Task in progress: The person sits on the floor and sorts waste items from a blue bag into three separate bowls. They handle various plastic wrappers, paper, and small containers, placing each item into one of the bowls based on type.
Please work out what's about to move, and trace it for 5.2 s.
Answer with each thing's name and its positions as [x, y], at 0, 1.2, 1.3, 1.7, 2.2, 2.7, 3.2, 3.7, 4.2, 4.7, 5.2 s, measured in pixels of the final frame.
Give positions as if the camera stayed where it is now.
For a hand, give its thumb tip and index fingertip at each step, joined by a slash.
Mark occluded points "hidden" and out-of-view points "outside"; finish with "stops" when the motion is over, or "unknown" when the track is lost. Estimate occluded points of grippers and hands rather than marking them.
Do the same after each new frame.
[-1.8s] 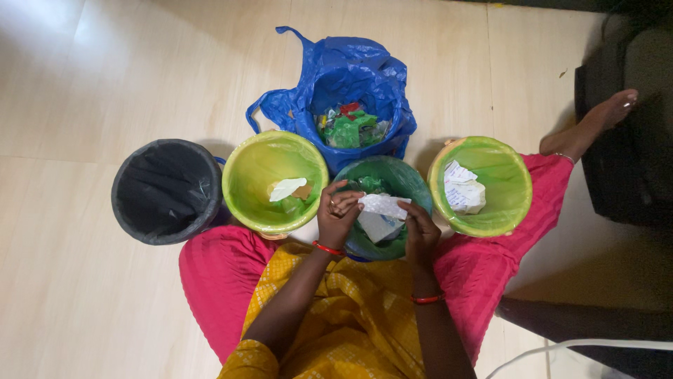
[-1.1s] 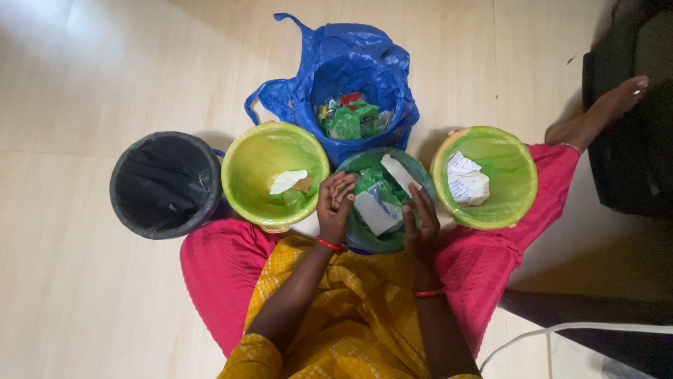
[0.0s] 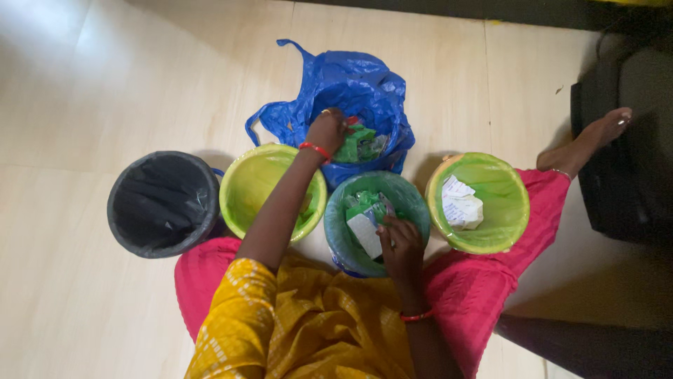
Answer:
red and silver foil wrapper: hidden [376, 206] [376, 207] [374, 211] [376, 215] [379, 224] [383, 217] [380, 218] [375, 220] [376, 223] [378, 225]
left hand: [348, 122]/[347, 123] [363, 216]/[365, 201] [365, 218]/[365, 209] [365, 214]/[370, 207] [366, 215]/[372, 210] [369, 220]/[374, 203] [372, 224]/[373, 221] [368, 218]/[371, 211] [324, 169]/[327, 162] [331, 103]/[328, 101] [335, 125]/[330, 124]
right hand: [382, 228]/[381, 231] [390, 227]/[407, 206] [388, 227]/[405, 207] [388, 227]/[392, 215] [390, 227]/[402, 207] [393, 227]/[394, 212] [390, 227]/[392, 226] [393, 226]/[399, 222] [389, 228]/[389, 220] stops

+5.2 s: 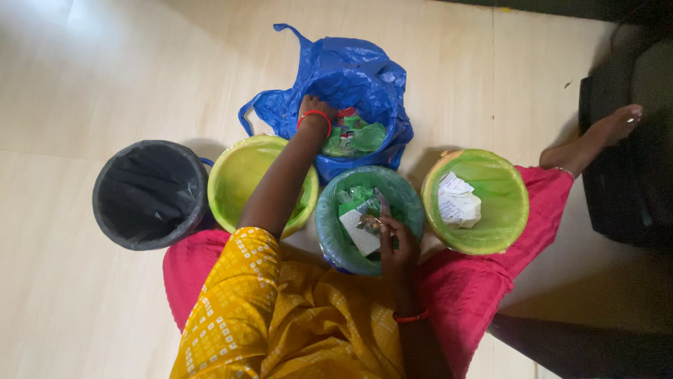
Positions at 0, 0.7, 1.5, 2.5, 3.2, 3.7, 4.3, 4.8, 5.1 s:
white packet with grey printed label: hidden hidden [344, 186] [380, 226] stops
crumpled green plastic wrapper: [367, 138] [367, 138] [367, 138] [367, 138] [367, 138] [370, 136] [373, 133] [376, 130] [377, 128]
left hand: [331, 118]/[327, 117] [326, 118]/[324, 118] [322, 202]/[324, 195] [338, 242]/[338, 226] [349, 246]/[353, 236] stops
right hand: [384, 227]/[384, 220] [384, 227]/[384, 218] [379, 230]/[387, 217] [377, 210]/[398, 174] [340, 159]/[326, 143] [334, 148]/[332, 132] [365, 122]/[360, 108] [350, 118]/[344, 116] [342, 132]/[338, 129]

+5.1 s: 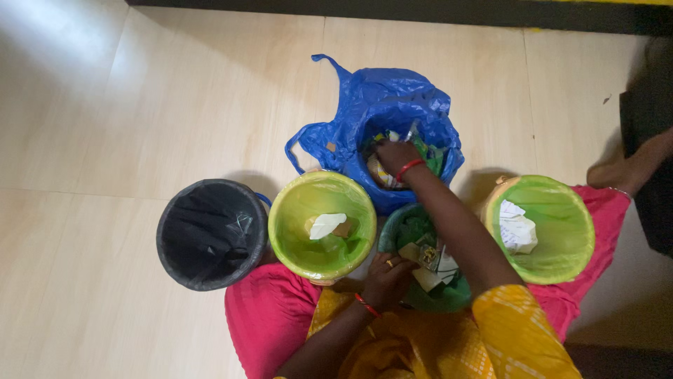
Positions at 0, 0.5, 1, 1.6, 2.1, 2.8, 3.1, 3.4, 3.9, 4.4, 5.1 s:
small corrugated cardboard scrap: hidden hidden hidden [432, 183] [419, 268] [412, 283] [342, 246] [330, 242] [343, 233] stops
left hand: [409, 275]/[416, 265] [409, 273]/[415, 265] [407, 270]/[413, 266] [403, 272]/[412, 261] [407, 277]/[408, 256] [392, 281]/[404, 275] [332, 248]/[347, 238] [308, 242]/[319, 223] [333, 241]/[336, 227] [325, 237]/[319, 217] [329, 234]/[328, 218]
right hand: [384, 156]/[379, 153] [383, 151]/[378, 146] [408, 153]/[410, 147] [448, 188]/[450, 178] [425, 285]/[421, 280] [420, 274]/[421, 259] [423, 269]/[419, 257] [412, 271]/[410, 260] [413, 263]/[412, 253] [412, 160]/[406, 157] [411, 160]/[402, 149]

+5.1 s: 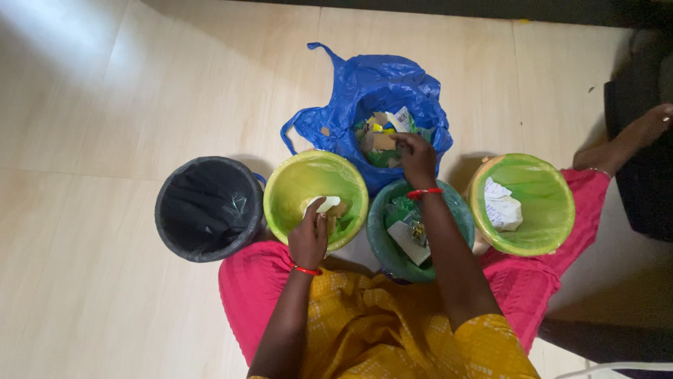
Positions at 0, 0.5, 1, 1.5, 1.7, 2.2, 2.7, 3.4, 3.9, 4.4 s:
small brown cardboard piece: [384, 141] [409, 191] [356, 219] [347, 223] [341, 222] [334, 218] [334, 220] [332, 219] [335, 218] [339, 220]
long yellow and white wrapper: [380, 137] [380, 137] [380, 137] [380, 137] [380, 137] [380, 137] [380, 136] [380, 134] [425, 129] [462, 157]
left hand: [323, 215]/[322, 199] [328, 215]/[328, 199] [335, 220]/[333, 206] [337, 228]/[336, 224] [333, 222]/[331, 218] [327, 215]/[327, 211] stops
right hand: [404, 146]/[395, 135] [420, 198]/[423, 190] [372, 222]/[370, 213] [358, 225]/[356, 219] [353, 227]/[352, 221] [409, 161]/[406, 157] [389, 137]/[373, 131] [390, 123]/[378, 121] [452, 138]/[456, 123] [481, 192]/[492, 175]

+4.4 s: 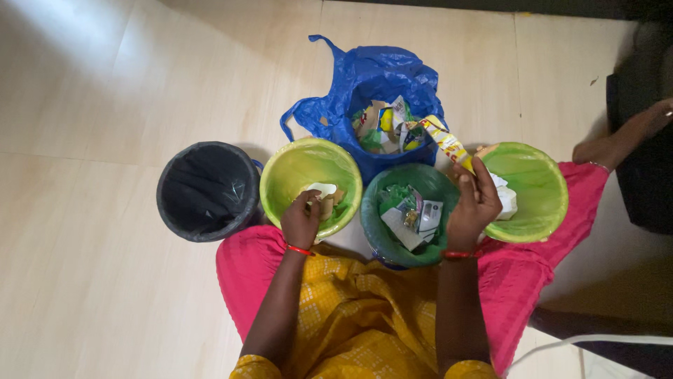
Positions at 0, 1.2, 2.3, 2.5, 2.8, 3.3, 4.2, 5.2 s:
long yellow and white wrapper: [447, 143] [408, 242] [418, 206] [434, 199] [461, 202] [439, 218] [433, 198] [391, 202]
left hand: [316, 201]/[317, 194] [396, 233]/[408, 218] [401, 232]/[390, 195] [391, 227]/[387, 202] [411, 244]/[422, 239] [399, 231]/[403, 210] [355, 215]/[345, 194] [342, 199]/[336, 188]
right hand: [466, 177]/[477, 162] [447, 260]/[436, 262] [432, 218]/[429, 210] [436, 219]/[432, 213] [446, 215]/[446, 212] [423, 234]/[426, 217] [441, 223]/[453, 209] [398, 122]/[386, 113]

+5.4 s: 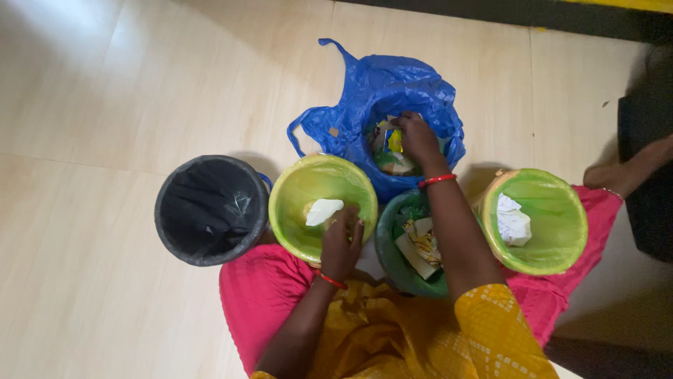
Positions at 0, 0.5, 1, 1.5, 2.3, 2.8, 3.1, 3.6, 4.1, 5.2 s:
larger torn brown cardboard piece: hidden [413, 122] [405, 213] [392, 235] [388, 235] [385, 231] [353, 204] [337, 228] stops
white printed packaging piece: [408, 127] [408, 127] [408, 127] [408, 127] [408, 127] [408, 127] [408, 127] [408, 127] [408, 127] [424, 124]
left hand: [362, 221]/[357, 210] [364, 224]/[360, 215] [359, 226]/[353, 208] [378, 228]/[376, 221] [370, 233]/[377, 221] [369, 228]/[368, 225] [341, 208]/[335, 196] [362, 249]/[360, 224] [348, 201]/[345, 186] [344, 197]/[344, 180]
right hand: [405, 129]/[394, 121] [434, 133]/[426, 118] [426, 225]/[427, 216] [406, 244]/[413, 231] [405, 245]/[405, 236] [404, 243]/[411, 232] [413, 244]/[410, 234] [413, 245]/[410, 236] [420, 213]/[420, 206] [429, 159]/[428, 136]

